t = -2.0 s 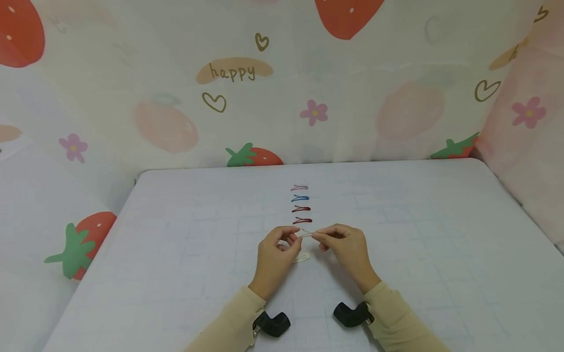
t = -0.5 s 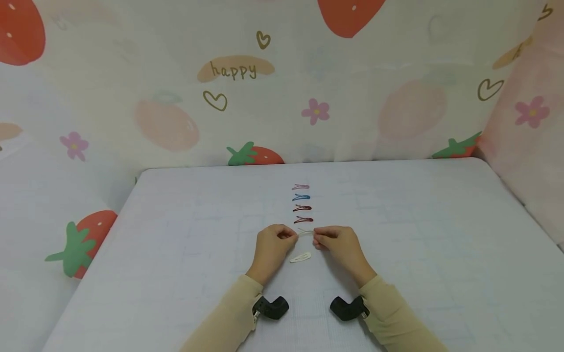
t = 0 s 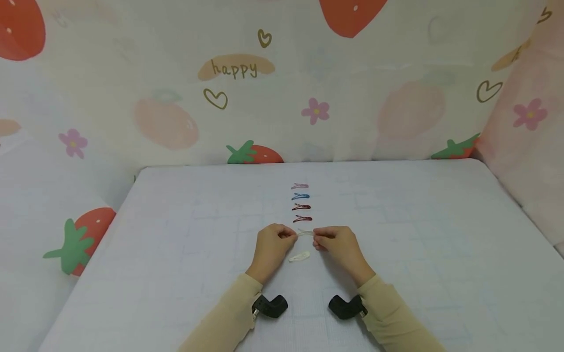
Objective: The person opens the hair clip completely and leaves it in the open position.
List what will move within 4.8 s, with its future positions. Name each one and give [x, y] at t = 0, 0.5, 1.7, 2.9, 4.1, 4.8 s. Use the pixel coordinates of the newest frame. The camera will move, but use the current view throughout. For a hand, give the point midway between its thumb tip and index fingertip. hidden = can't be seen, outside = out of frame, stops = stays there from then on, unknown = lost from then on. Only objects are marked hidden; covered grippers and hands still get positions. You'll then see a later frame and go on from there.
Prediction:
left hand: [293, 232] [291, 231] [285, 237] [287, 253] [288, 253] [289, 249]
right hand: [309, 230] [309, 230] [315, 232] [305, 246] stops

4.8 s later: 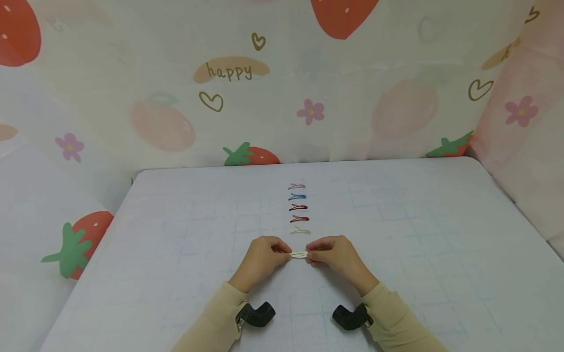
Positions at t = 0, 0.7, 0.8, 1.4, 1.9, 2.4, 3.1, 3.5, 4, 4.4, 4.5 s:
cream snap hair clip: [299, 255] [300, 246] stops
left hand: [287, 250] [289, 241] stops
right hand: [302, 246] [303, 240] [303, 239] [303, 236] [303, 234] [304, 235] [304, 238] [306, 238] [304, 237] stops

